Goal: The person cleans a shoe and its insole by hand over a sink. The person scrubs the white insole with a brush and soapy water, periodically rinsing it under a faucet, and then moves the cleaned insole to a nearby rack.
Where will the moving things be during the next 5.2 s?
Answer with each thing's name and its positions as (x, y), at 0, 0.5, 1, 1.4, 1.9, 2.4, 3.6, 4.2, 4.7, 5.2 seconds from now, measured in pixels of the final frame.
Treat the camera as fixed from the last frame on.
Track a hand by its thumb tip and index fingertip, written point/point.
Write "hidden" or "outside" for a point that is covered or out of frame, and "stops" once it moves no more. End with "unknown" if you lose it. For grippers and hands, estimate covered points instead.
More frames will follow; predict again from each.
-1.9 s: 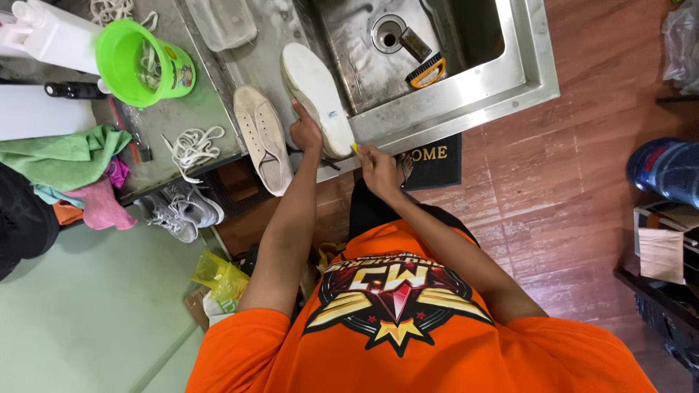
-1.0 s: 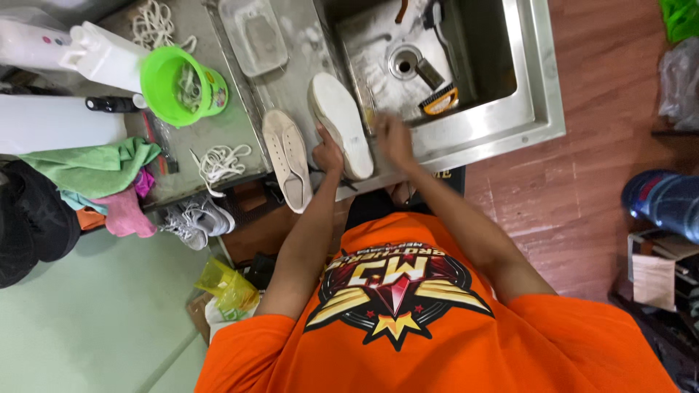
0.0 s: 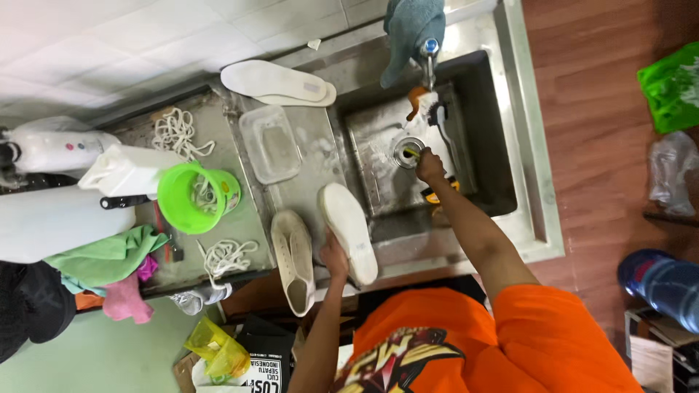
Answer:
small yellow brush: (416, 154) (407, 128) (407, 143) (414, 91) (396, 90) (387, 172) (370, 222) (365, 267) (368, 290) (368, 295)
chrome faucet lever with blue cap: (430, 57) (430, 57) (430, 57) (431, 55) (435, 35) (441, 44) hidden hidden hidden hidden
left hand: (327, 229)/(344, 239) (326, 231)/(341, 249) (327, 230)/(342, 239) (327, 226)/(344, 236) (327, 226)/(347, 241) (324, 231)/(344, 244) (325, 233)/(343, 248) (328, 237)/(346, 255) (329, 240)/(345, 259) (328, 238)/(345, 253)
right hand: (419, 162)/(421, 151) (415, 134)/(415, 134) (414, 154)/(410, 138) (425, 99)/(457, 52) (400, 95)/(422, 31) (386, 174)/(388, 169) (375, 228)/(370, 219) (370, 278)/(367, 274) (373, 295)/(369, 290) (375, 304)/(368, 293)

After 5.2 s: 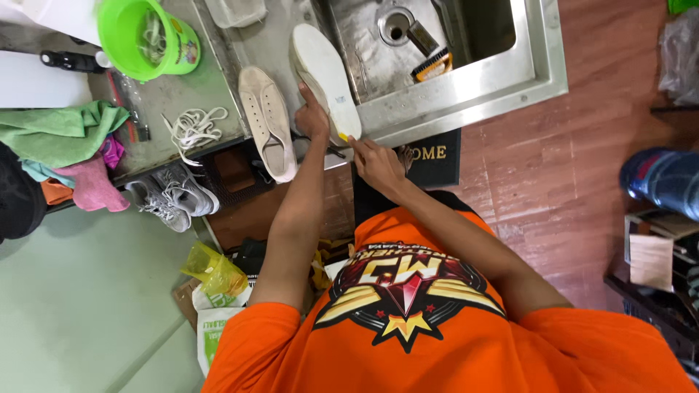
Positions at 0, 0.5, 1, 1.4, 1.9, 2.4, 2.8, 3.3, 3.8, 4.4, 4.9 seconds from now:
small yellow brush: (346, 139) (338, 124) (335, 111) (343, 113) (349, 109) (365, 131) (363, 125) (363, 140) (350, 110) (354, 143) (351, 125)
right hand: (354, 147)/(347, 138) (346, 138)/(341, 129) (343, 122)/(337, 115) (349, 123)/(344, 118) (354, 123)/(348, 117) (365, 134)/(361, 126) (365, 129)/(361, 121) (364, 144)/(361, 138) (352, 120)/(343, 112) (355, 140)/(353, 146) (356, 131)/(349, 133)

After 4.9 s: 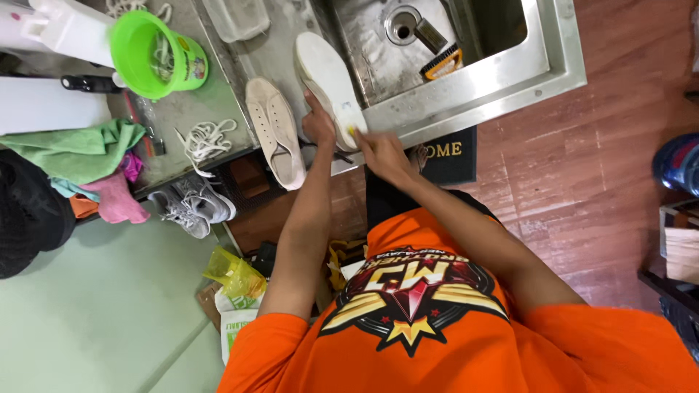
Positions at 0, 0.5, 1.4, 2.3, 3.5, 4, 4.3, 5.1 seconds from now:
beige sneaker with white sole: (330, 91) (328, 88) (327, 93) (331, 89) outside outside (362, 25) (354, 16)
small yellow brush: (356, 133) (342, 107) (351, 103) hidden (413, 5) (407, 2) outside outside
left hand: (307, 94)/(331, 119) (306, 93)/(330, 116) (306, 93)/(332, 119) (312, 91)/(326, 109) outside/(328, 3) (368, 2)/(360, 15) (366, 24)/(355, 37) (359, 7)/(352, 18)
right hand: (362, 139)/(355, 141) (347, 117)/(341, 113) (356, 110)/(350, 100) unknown

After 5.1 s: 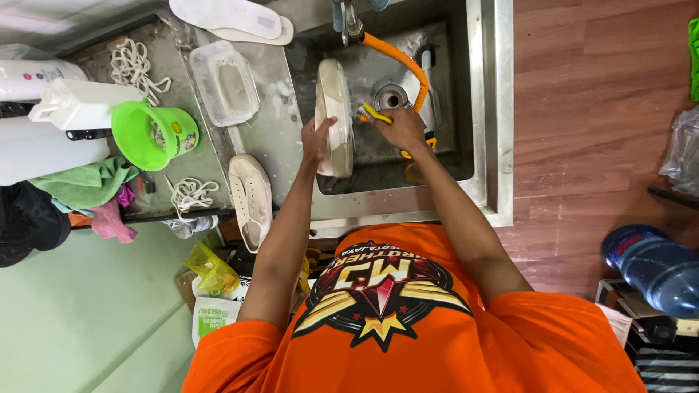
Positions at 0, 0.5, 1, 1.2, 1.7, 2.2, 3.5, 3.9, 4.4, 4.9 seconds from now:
beige sneaker with white sole: (334, 118) (332, 97) (330, 102) (328, 101) (307, 100) (291, 106) (294, 177) (292, 176) (289, 175) (301, 180)
small yellow brush: (376, 115) (370, 139) (373, 131) (373, 137) (350, 134) (329, 146) (390, 72) (386, 61) (383, 121) (337, 37)
orange faucet hose: (413, 67) (400, 85) (407, 81) (402, 86) (377, 44) stops
chrome faucet lever with blue cap: (344, 19) (344, 19) (344, 19) (344, 19) (344, 19) (344, 19) (344, 19) (344, 19) (344, 19) (352, 2)
left hand: (338, 115)/(333, 116) (339, 101)/(333, 97) (334, 105)/(328, 103) (318, 102)/(318, 103) (285, 103)/(302, 87) (300, 122)/(273, 105) (298, 176)/(292, 162) (297, 176)/(292, 163) (291, 167)/(287, 165) (296, 178)/(299, 164)
right hand: (379, 121)/(373, 117) (372, 150)/(372, 150) (372, 141)/(377, 146) (377, 145)/(383, 148) (333, 150)/(340, 127) (314, 169)/(328, 123) (395, 81)/(394, 77) (394, 71)/(393, 67) (389, 126)/(386, 119) (370, 19)/(326, 12)

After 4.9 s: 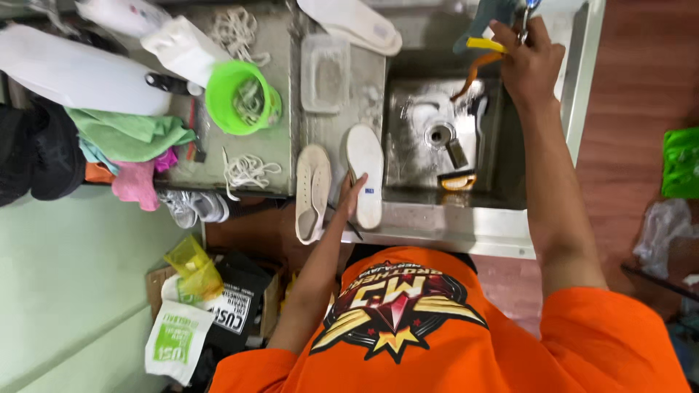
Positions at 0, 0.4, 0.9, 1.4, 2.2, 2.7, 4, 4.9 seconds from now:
small yellow brush: (486, 45) outside (387, 38) (323, 69) (384, 170) (373, 145) (381, 168) (385, 158)
right hand: (522, 37)/(491, 21) (501, 17)/(496, 14) (434, 148)/(438, 135) (335, 75)/(330, 73) (390, 179)/(387, 176) (381, 160)/(376, 153) (385, 181)/(380, 170) (394, 166)/(387, 160)

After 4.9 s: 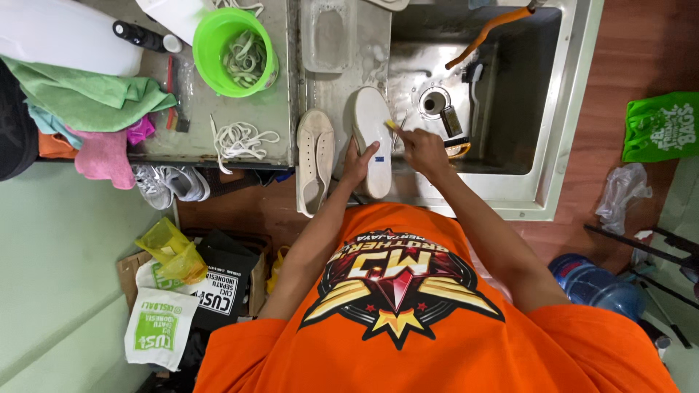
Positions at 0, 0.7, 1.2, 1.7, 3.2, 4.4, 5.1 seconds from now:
small yellow brush: (393, 128) (383, 125) (369, 128) (364, 108) (356, 91) (371, 128) (379, 124)
right hand: (403, 135)/(395, 130) (388, 132)/(383, 133) (376, 133)/(375, 134) (371, 119)/(367, 113) (362, 101)/(358, 98) (379, 130)/(377, 138) (386, 135)/(380, 128)

